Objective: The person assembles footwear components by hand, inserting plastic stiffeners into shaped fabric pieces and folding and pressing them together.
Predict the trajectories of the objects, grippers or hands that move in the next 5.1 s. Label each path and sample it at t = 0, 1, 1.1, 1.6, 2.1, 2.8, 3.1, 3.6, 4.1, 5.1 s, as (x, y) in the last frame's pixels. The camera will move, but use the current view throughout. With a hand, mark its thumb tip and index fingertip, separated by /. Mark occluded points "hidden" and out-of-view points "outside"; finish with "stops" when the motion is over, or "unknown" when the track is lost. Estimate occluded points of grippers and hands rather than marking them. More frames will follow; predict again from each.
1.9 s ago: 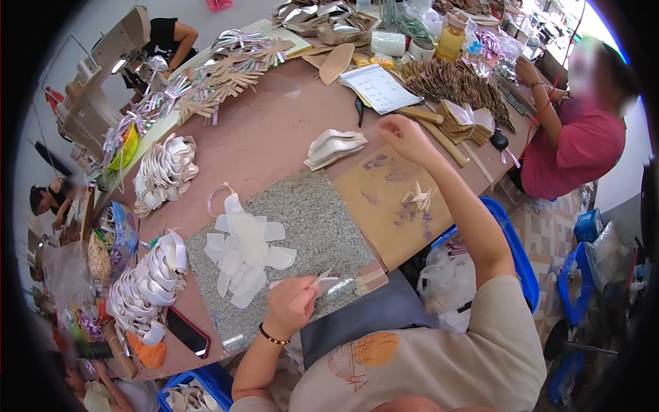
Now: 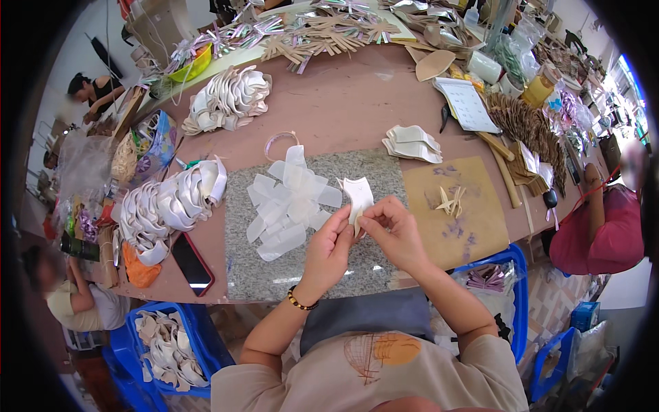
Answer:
white and beige fabric heel piece: (356, 200) (357, 199) (357, 200) (354, 200) (348, 203) (328, 277) (307, 246) (260, 157) (256, 154) (316, 173)
translucent plastic stiffener: hidden hidden hidden hidden hidden hidden hidden hidden (363, 164) (324, 203)
left hand: (350, 229)/(352, 206) (348, 224)/(353, 206) (348, 224)/(353, 205) (346, 231)/(349, 201) (338, 225)/(339, 200) (317, 288)/(312, 268) (305, 277)/(297, 262) (278, 182)/(279, 169) (282, 179)/(278, 162) (314, 214)/(307, 191)
right hand: (364, 223)/(365, 221) (359, 225)/(363, 216) (358, 227)/(360, 215) (358, 227)/(358, 211) (362, 226)/(360, 210) (345, 268)/(336, 265) (333, 217)/(326, 218) (307, 162)/(291, 158) (368, 175)/(369, 167) (334, 209)/(338, 207)

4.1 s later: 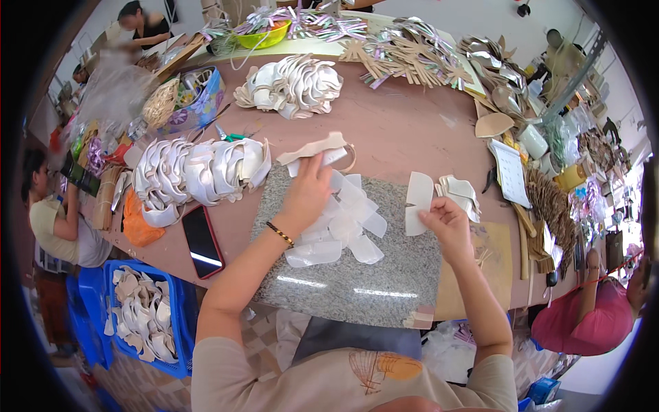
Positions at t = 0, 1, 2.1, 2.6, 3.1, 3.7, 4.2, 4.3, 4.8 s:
white and beige fabric heel piece: (313, 153) (380, 200) (385, 208) (375, 264) (360, 253) (356, 248) (361, 245) stops
translucent plastic stiffener: (418, 204) (377, 231) (376, 224) (392, 248) (395, 264) (385, 263) (385, 263) (384, 263) (385, 255)
left hand: (331, 189)/(332, 170) (367, 239)/(364, 214) (364, 234)/(363, 212) (361, 262)/(359, 251) (350, 266)/(362, 244) (369, 260)/(365, 226) (378, 263)/(371, 232) (378, 261)/(372, 235) (375, 249)/(368, 239)
right hand: (420, 215)/(423, 209) (385, 239)/(388, 238) (377, 245)/(391, 255) (403, 270)/(417, 259) (398, 274)/(395, 272) (389, 276)/(383, 277) (387, 275)/(389, 277) (387, 274)/(391, 276) (387, 264)/(394, 273)

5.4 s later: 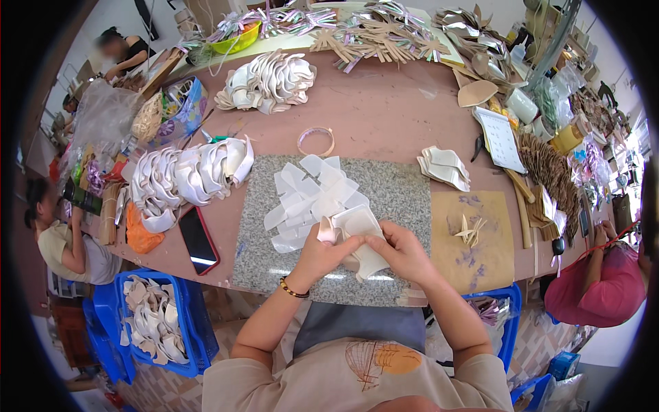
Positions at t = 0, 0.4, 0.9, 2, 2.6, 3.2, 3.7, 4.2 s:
white and beige fabric heel piece: (355, 235) (356, 242) (353, 246) (364, 268) (380, 224) (376, 250) (373, 255) (377, 242)
left hand: (358, 240)/(354, 220) (359, 259)/(360, 218) (356, 243)/(349, 233) (346, 262)/(349, 261) (353, 260)/(358, 240) (365, 257)/(379, 240) (359, 260)/(371, 246) (364, 258)/(364, 250)
right hand: (368, 242)/(370, 238) (370, 240)/(366, 236) (374, 242)/(375, 233) (386, 259)/(391, 249) (397, 237)/(384, 224) (399, 253)/(384, 239) (394, 236)/(377, 238) (392, 246)/(391, 233)

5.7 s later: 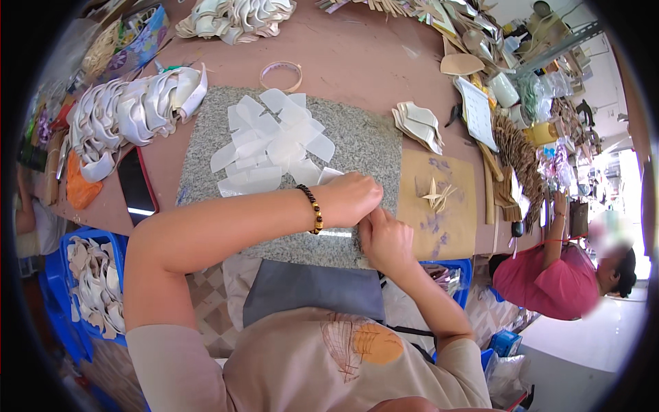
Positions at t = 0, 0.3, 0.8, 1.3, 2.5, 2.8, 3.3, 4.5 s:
white and beige fabric heel piece: (331, 177) (333, 176) (336, 176) (330, 169) (368, 195) (369, 192) (372, 201) (352, 190)
left hand: (362, 206)/(364, 201) (361, 205)/(366, 201) (367, 210)/(367, 205) (365, 205)/(361, 202) (342, 193)/(340, 190) (339, 185)/(338, 181) (339, 200)/(338, 198) (322, 200)/(308, 190)
right hand: (367, 217)/(373, 219) (370, 213)/(371, 226) (373, 226)/(380, 218) (361, 239)/(364, 214) (356, 230)/(351, 205) (348, 229)/(344, 204) (351, 230)/(345, 207) (344, 225)/(341, 202)

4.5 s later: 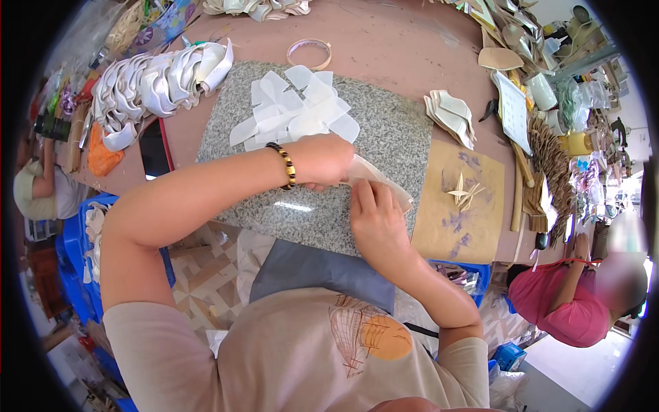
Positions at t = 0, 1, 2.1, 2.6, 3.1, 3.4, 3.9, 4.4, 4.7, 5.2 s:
white and beige fabric heel piece: (374, 178) (379, 215) (323, 162) (317, 171) (301, 133) (277, 52) outside hidden hidden hidden
small stack of white fabric pieces: (450, 117) (450, 117) (450, 117) (450, 117) (450, 117) (450, 117) (450, 117) (445, 127) (438, 120) (428, 133)
left hand: (342, 185)/(329, 174) (348, 213)/(356, 214) (316, 185)/(327, 176) (326, 194)/(329, 171) (289, 154)/(288, 158) (253, 53)/(261, 63) outside outside (439, 106)/(439, 91) (422, 136)/(426, 119)
right hand: (362, 214)/(361, 189) (394, 228)/(392, 197) (332, 156)/(320, 154) (333, 153)/(332, 158) (333, 115)/(328, 125) (354, 85)/(335, 84) (399, 124)/(393, 118) (474, 135)/(480, 132) (438, 137)/(459, 120) (450, 134)/(462, 121)

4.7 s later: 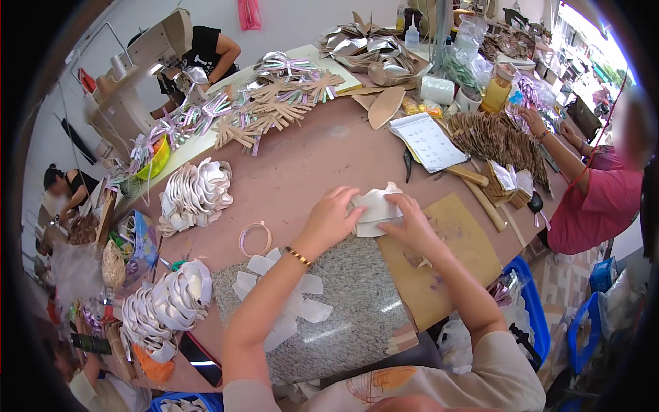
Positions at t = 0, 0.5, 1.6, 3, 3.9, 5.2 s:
small stack of white fabric pieces: (376, 211) (374, 231) (387, 214) stops
white and beige fabric heel piece: hidden hidden (354, 305) (340, 275) (339, 277) (335, 280)
left hand: (363, 209)/(356, 196) (366, 244)/(359, 231) (353, 319)/(349, 314) (340, 305)/(341, 285) (337, 303)/(339, 286) (339, 314)/(332, 284)
right hand: (384, 225)/(389, 198) (385, 224)/(389, 202) (414, 197)/(416, 193) (349, 299)/(351, 296) (350, 303)/(352, 299) (345, 306)/(341, 296)

